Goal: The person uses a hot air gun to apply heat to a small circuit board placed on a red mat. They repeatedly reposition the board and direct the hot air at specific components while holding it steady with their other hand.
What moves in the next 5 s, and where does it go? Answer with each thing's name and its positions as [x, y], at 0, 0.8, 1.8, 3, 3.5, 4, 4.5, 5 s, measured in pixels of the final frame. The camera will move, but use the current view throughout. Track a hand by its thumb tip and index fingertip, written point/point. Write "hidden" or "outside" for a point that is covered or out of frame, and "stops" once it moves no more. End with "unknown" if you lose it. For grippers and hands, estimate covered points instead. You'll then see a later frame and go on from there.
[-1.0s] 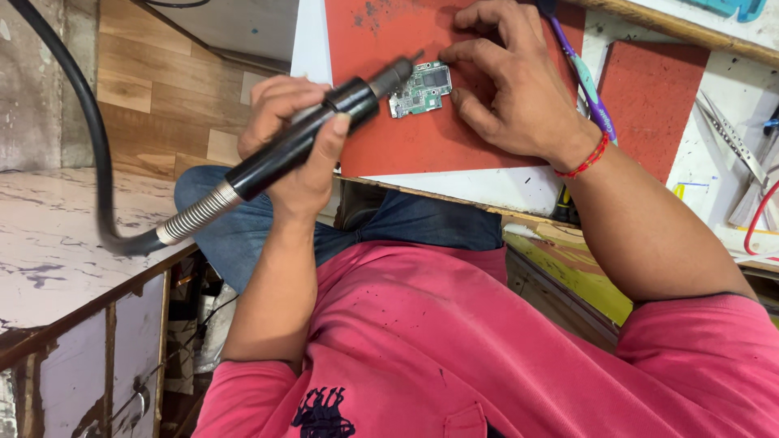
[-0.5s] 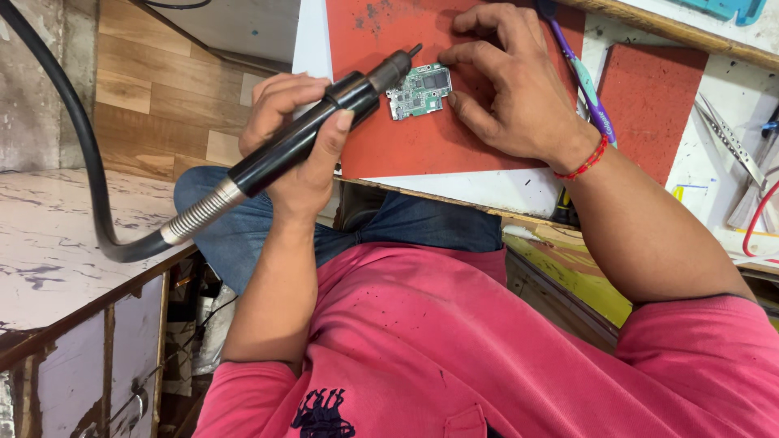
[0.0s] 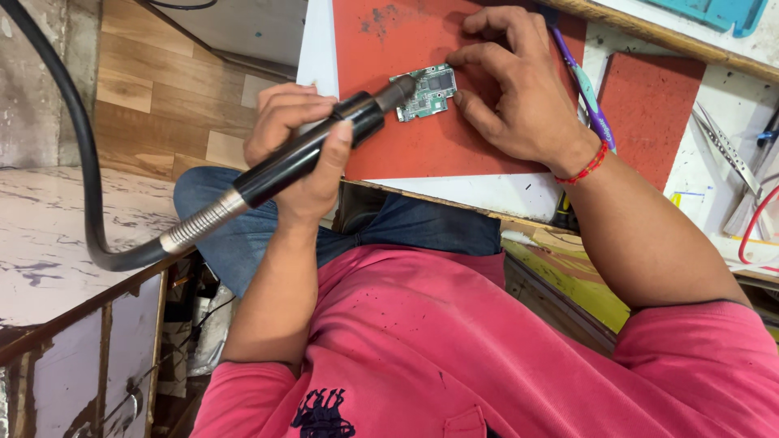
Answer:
black hot air gun with hose: [312, 147] [321, 161] [334, 154] [306, 158] [361, 184] outside outside outside
small green circuit board: [425, 94] [422, 87] [415, 89] [430, 81] [427, 178] stops
left hand: [350, 127]/[328, 115] [361, 138]/[341, 120] [381, 139]/[351, 121] [336, 133]/[322, 118] [407, 179]/[382, 146] [146, 33]/outside outside outside
right hand: [462, 97]/[459, 66] [460, 97]/[447, 59] [458, 98]/[449, 62] [458, 106]/[449, 58] [419, 184]/[412, 111] [471, 173]/[501, 121] [439, 228]/[433, 202] [433, 221]/[422, 196]

